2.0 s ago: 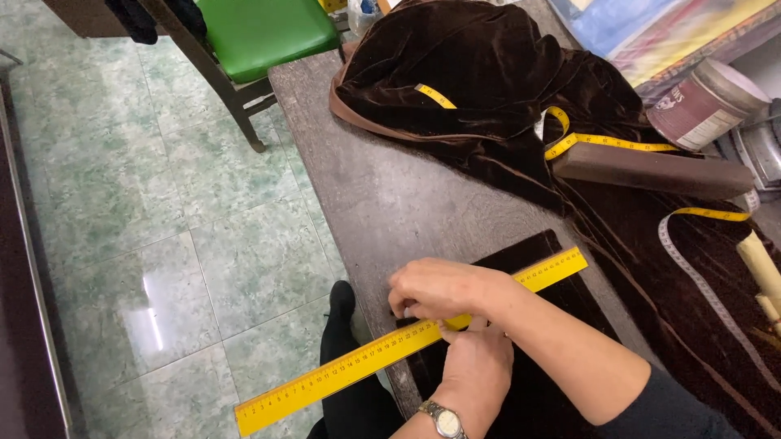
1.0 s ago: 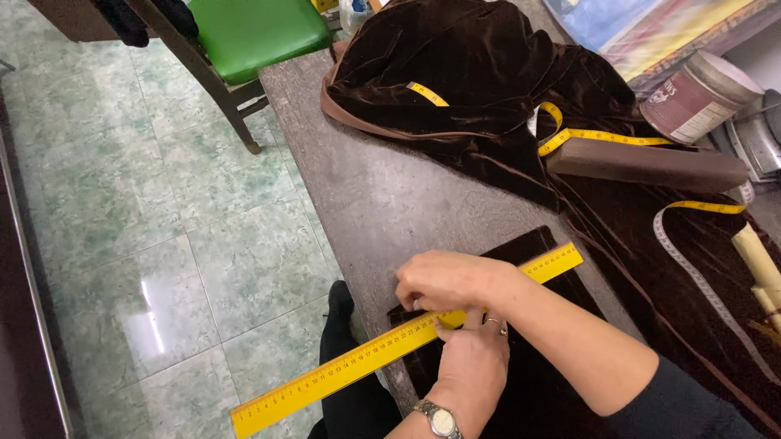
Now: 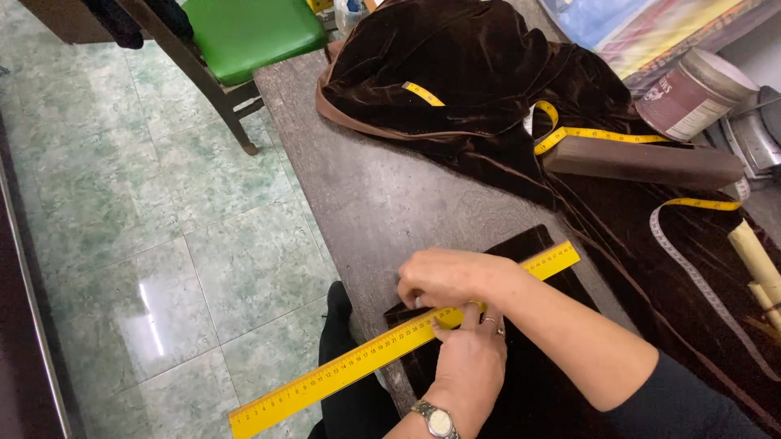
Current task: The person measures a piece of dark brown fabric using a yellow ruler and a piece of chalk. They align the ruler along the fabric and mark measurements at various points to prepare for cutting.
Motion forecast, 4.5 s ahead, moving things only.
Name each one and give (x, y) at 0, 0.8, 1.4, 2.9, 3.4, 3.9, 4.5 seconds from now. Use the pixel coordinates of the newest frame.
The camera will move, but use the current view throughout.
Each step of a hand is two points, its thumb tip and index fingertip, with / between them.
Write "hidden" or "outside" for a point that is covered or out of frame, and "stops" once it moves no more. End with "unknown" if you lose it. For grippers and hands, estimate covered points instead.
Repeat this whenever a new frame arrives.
small white tailor's chalk: (419, 301) (427, 297) (449, 288) (476, 274) (482, 269) (493, 264) (486, 269)
left hand: (488, 353)/(493, 326) (489, 349)/(493, 314) (488, 350)/(496, 324) (480, 352)/(489, 324) (480, 348)/(491, 311) (491, 347)/(493, 317) (507, 332)/(517, 297)
right hand: (421, 301)/(419, 310) (431, 301)/(430, 308) (457, 283)/(449, 296) (484, 268)/(481, 283) (491, 264)/(486, 280) (506, 256)/(498, 273) (497, 262)/(491, 277)

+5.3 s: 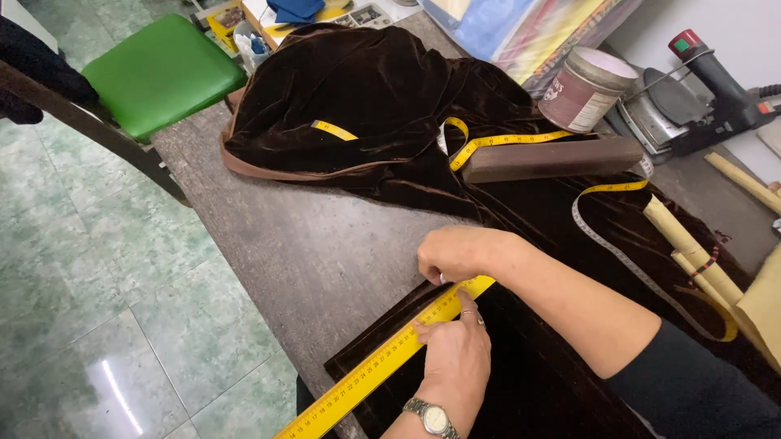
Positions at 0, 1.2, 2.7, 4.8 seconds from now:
long yellow ruler: (370, 373) (375, 368) (377, 367) outside
small white tailor's chalk: (443, 278) (465, 260) hidden outside
left hand: (460, 357)/(471, 310) (468, 351)/(476, 308) (482, 331)/(487, 293) unknown
right hand: (450, 273)/(448, 286) (471, 252)/(470, 268) (500, 238)/(492, 248) outside

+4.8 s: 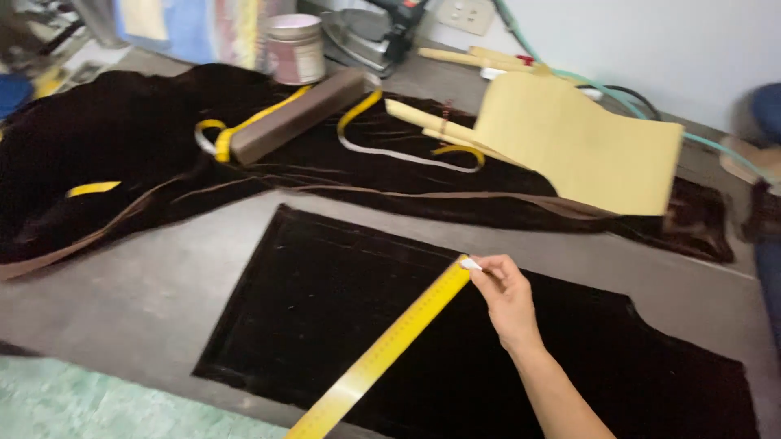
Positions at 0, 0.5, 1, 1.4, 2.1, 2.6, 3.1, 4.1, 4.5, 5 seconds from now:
long yellow ruler: (371, 366) (514, 403) (547, 367) (551, 305) (501, 278) (488, 283) (505, 282) stops
small white tailor's chalk: (470, 263) (640, 325) (715, 338) (706, 326) (664, 311) (660, 310) stops
right hand: (472, 272)/(475, 266) (642, 332)/(639, 329) (715, 345)/(720, 346) (705, 328)/(705, 332) (664, 317)/(663, 315) (661, 315)/(659, 315) stops

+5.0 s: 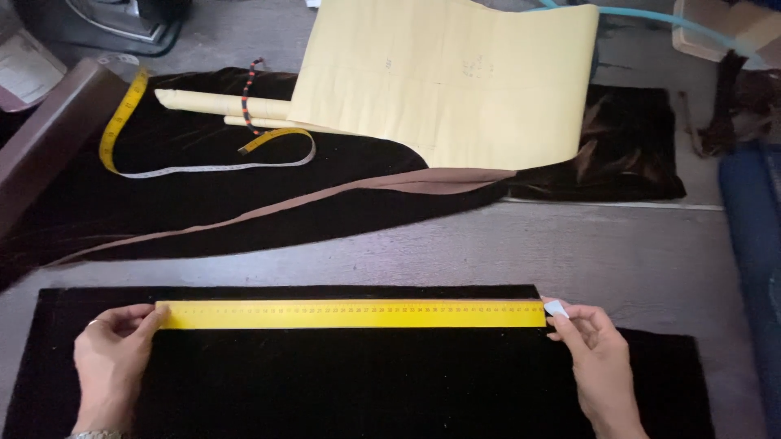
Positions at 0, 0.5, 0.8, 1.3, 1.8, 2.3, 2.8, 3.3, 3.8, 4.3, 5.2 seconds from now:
long yellow ruler: (350, 315) (347, 320) (341, 328) (304, 348) (276, 337) (265, 328) (267, 329) (277, 328) (290, 325) (289, 326) (298, 325)
small white tailor's chalk: (555, 309) (527, 282) (449, 287) (242, 298) (142, 280) (133, 283) (125, 286) stops
left hand: (163, 306)/(155, 314) (290, 336)/(269, 305) (202, 368)/(174, 342) (165, 377)/(142, 343) (174, 372)/(142, 332) (164, 364)/(147, 327) (165, 363)/(149, 329) (179, 361)/(162, 326) (195, 362)/(176, 323) (193, 365)/(176, 323) (201, 366)/(186, 323)
right hand: (556, 317)/(555, 314) (530, 292)/(531, 284) (452, 292)/(453, 287) (242, 298)/(244, 294) (142, 281)/(144, 281) (130, 282)/(136, 282) (123, 281)/(131, 283) (118, 284)/(129, 286) (122, 282)/(133, 285) stops

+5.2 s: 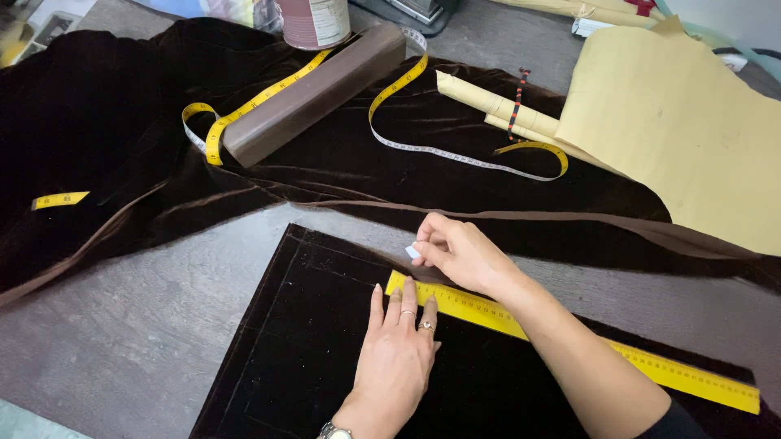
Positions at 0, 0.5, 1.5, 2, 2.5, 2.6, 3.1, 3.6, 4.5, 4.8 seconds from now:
left hand: (438, 346)/(430, 299) (438, 346)/(429, 298) (450, 356)/(456, 304) (408, 305)/(385, 284) (406, 305)/(383, 286) (405, 306)/(384, 287) (424, 321)/(405, 290) (442, 343)/(435, 300) (444, 347)/(444, 301) (445, 350)/(446, 302)
right hand: (414, 247)/(420, 251) (409, 261)/(407, 264) stops

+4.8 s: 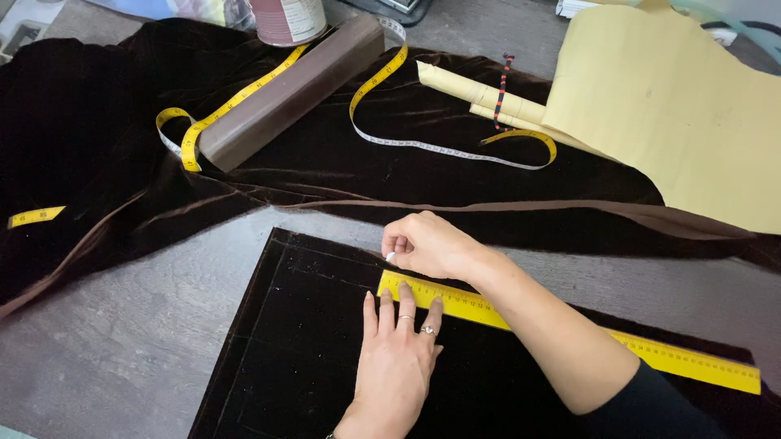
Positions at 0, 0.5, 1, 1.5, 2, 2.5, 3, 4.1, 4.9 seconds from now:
small white tailor's chalk: (390, 256) (397, 259) (417, 264) (420, 263) (416, 262) (442, 271) (463, 276) (486, 283) (536, 296)
left hand: (439, 347)/(437, 299) (440, 348)/(440, 300) (442, 347)/(442, 298) (442, 350)/(443, 299) (446, 351)/(450, 300) (447, 352)/(450, 301) (447, 351)/(452, 301) (509, 370)/(509, 315) (507, 369)/(510, 314)
right hand: (393, 258)/(389, 264) (397, 260)/(395, 267) (416, 267)/(414, 272) (419, 266)/(417, 272) (418, 265)/(414, 270) (445, 273)/(441, 278) (470, 278)/(463, 284) (493, 286)/(487, 289) (544, 299)/(536, 303)

